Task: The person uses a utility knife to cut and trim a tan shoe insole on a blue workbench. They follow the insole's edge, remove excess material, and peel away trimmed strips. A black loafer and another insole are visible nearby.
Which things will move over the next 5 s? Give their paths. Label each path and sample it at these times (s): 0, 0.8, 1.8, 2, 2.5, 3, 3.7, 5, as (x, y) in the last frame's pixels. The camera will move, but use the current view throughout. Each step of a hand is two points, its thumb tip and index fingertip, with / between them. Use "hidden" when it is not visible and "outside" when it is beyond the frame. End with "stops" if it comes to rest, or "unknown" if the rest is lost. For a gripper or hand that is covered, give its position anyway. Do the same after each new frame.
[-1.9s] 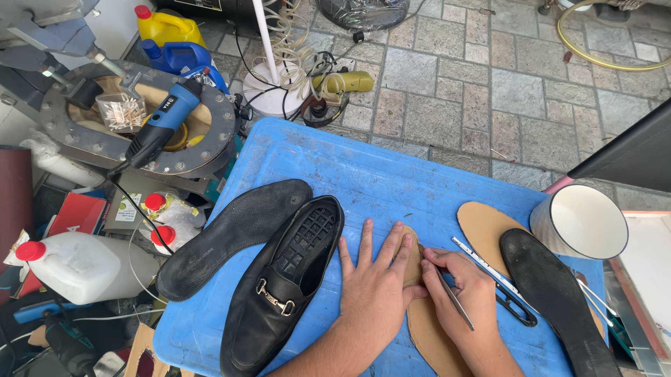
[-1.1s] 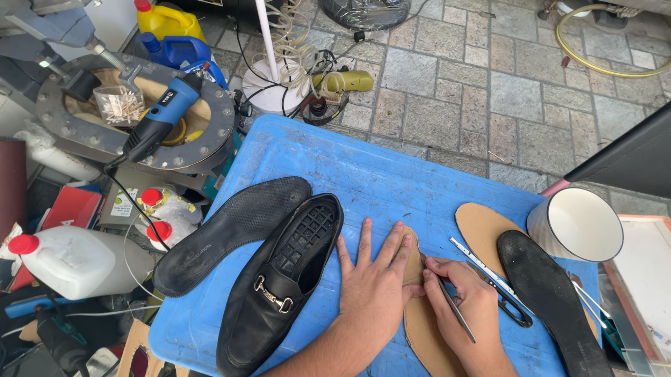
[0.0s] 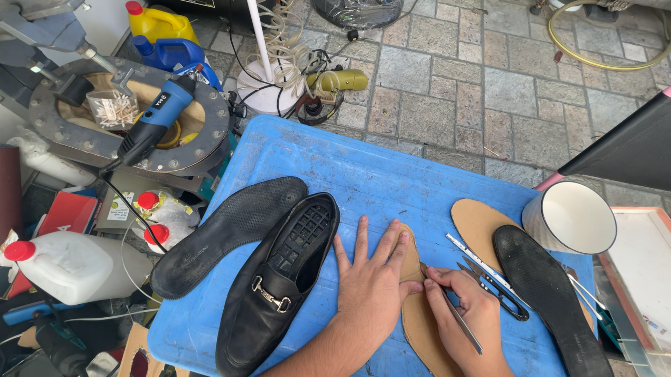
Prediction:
slim metal utility knife: (452, 309) (456, 321) (461, 316) (458, 321) (464, 327) (465, 338) (474, 351) (500, 361)
left hand: (419, 289)/(401, 232) (421, 289)/(404, 231) (422, 306)/(407, 232) (423, 303)/(408, 231) (423, 303)/(409, 232) (425, 302)/(409, 231) (425, 300)/(410, 231) (425, 295)/(414, 236)
right hand: (430, 284)/(432, 276) (434, 296)/(437, 289) (435, 291)/(436, 283) (434, 295)/(435, 286) (436, 304)/(438, 297) (438, 312)/(442, 304) (445, 323)/(450, 316) (464, 341)/(461, 329)

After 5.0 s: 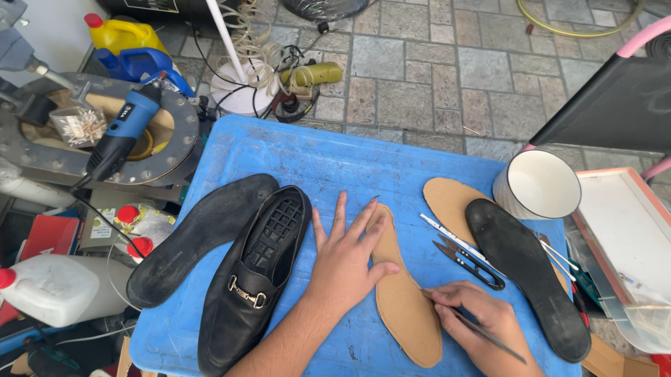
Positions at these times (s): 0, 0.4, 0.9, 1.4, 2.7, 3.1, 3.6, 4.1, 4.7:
tan shoe insole: (398, 287) (376, 240) (376, 238) (377, 240) (372, 221) stops
slim metal utility knife: (474, 327) (443, 278) (442, 284) (440, 302) (439, 287) (440, 297) (445, 296) (443, 305) (450, 310)
left hand: (398, 272)/(383, 216) (395, 295)/(393, 223) (391, 275)/(381, 213) (393, 276)/(385, 212) (402, 291)/(389, 221) (402, 292)/(389, 221) (409, 286)/(390, 218) stops
right hand: (440, 312)/(437, 300) (413, 266)/(410, 252) (413, 268)/(412, 259) (416, 279)/(417, 272) (416, 264)/(417, 254) (417, 273)/(419, 267) (421, 271)/(423, 263) (420, 280)/(424, 273) (424, 284)/(427, 277)

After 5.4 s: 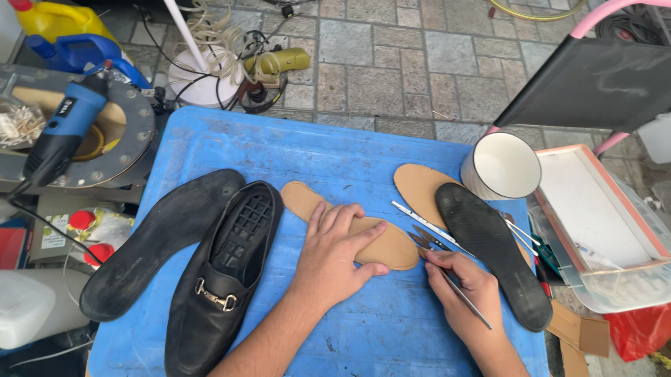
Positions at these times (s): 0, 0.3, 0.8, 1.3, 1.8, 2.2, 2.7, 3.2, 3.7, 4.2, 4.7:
tan shoe insole: (354, 230) (352, 230) (355, 231) (357, 282) (358, 280) (359, 280) (355, 282) (331, 277) (337, 284) (352, 288) (337, 271)
slim metal utility knife: (455, 289) (453, 295) (450, 302) (464, 285) (464, 298) (460, 305) (453, 309) (466, 278) (419, 248) (408, 241) (391, 209)
left hand: (386, 275)/(382, 228) (387, 275)/(380, 228) (389, 275)/(382, 227) (407, 305)/(396, 247) (408, 301)/(397, 248) (408, 300)/(398, 248) (408, 299)/(395, 247) (373, 260)/(317, 218) (358, 313)/(351, 258) (367, 297)/(358, 244) (346, 262)/(340, 221)
right hand: (429, 266)/(430, 261) (428, 271)/(429, 266) (428, 275)/(430, 268) (437, 265)/(435, 256) (440, 275)/(438, 266) (436, 278)/(438, 271) (432, 282)/(435, 277) (436, 254)/(430, 247) (391, 226)/(388, 220) (378, 228)/(381, 220) (361, 203)/(362, 198)

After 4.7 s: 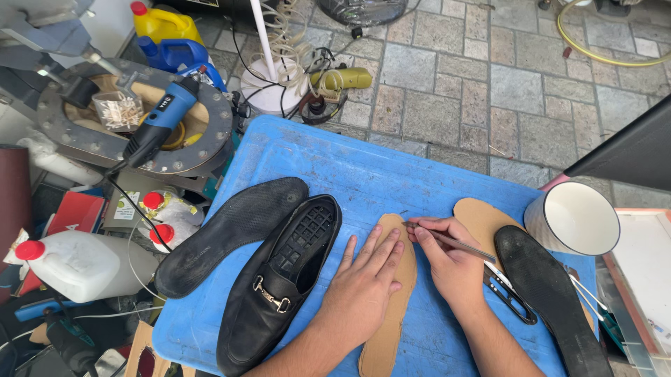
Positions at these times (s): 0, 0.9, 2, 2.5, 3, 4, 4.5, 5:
tan shoe insole: (389, 293) (387, 291) (384, 292) (384, 294) (394, 284) (396, 285) (407, 277) (406, 267)
slim metal utility knife: (451, 242) (436, 256) (438, 284) (441, 306) (451, 283) (446, 306) (460, 287) (454, 281)
left hand: (399, 287)/(398, 245) (401, 287)/(397, 241) (398, 285)/(393, 244) (396, 285)/(391, 242) (407, 293)/(405, 246) (409, 292)/(404, 248) (417, 301)/(409, 245) (422, 321)/(402, 248)
right hand: (421, 231)/(421, 226) (411, 237)/(413, 233) (413, 260)/(421, 258) (416, 279)/(426, 277) (423, 262)/(426, 256) (423, 279)/(430, 278) (433, 268)/(436, 263) (429, 262)/(433, 260)

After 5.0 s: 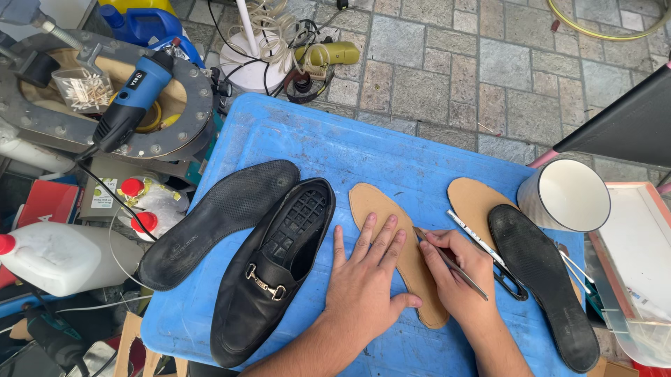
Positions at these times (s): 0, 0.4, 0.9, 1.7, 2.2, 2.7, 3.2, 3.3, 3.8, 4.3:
slim metal utility knife: (451, 264) (459, 276) (461, 275) (456, 288) (468, 301) (479, 320) (484, 338) (484, 338) (486, 356) (489, 369)
right hand: (425, 245)/(429, 243) (432, 257)/(435, 255) (433, 253)/(436, 250) (432, 266)/(437, 262) (441, 280)/(446, 277) (450, 300)/(456, 297) (454, 312)/(461, 308) (454, 314)/(460, 311) (458, 327)/(466, 330) (461, 335)/(468, 341)

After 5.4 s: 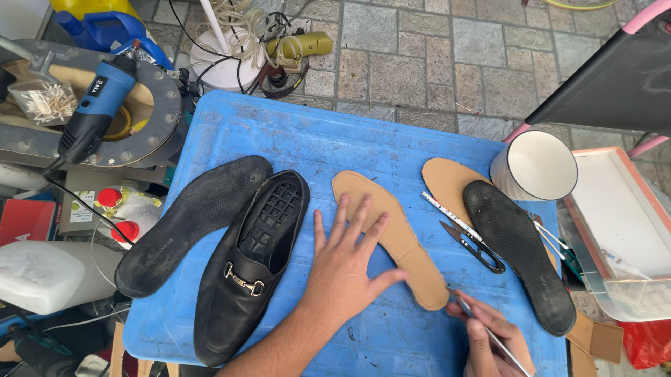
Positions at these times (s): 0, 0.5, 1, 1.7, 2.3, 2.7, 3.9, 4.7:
tan shoe insole: (391, 237) (375, 214) (385, 199) (383, 213) (394, 220) (376, 246) (363, 254) (354, 290)
slim metal utility knife: (491, 335) (471, 324) (433, 232) (414, 234) (432, 232) (421, 234) (403, 248) (401, 253)
left hand: (406, 276)/(383, 214) (380, 246)/(363, 240) (376, 241)/(361, 230) (382, 249)/(363, 222) (385, 256)/(367, 219) (381, 253)/(345, 200) (378, 245)/(377, 233) (384, 261)/(383, 244)
right hand: (478, 320)/(478, 315) (476, 311)/(442, 303) (398, 247)/(396, 244) (401, 246)/(392, 248) (427, 235)/(410, 231) (410, 248)/(401, 240) (390, 260)/(377, 254) (392, 261)/(398, 270)

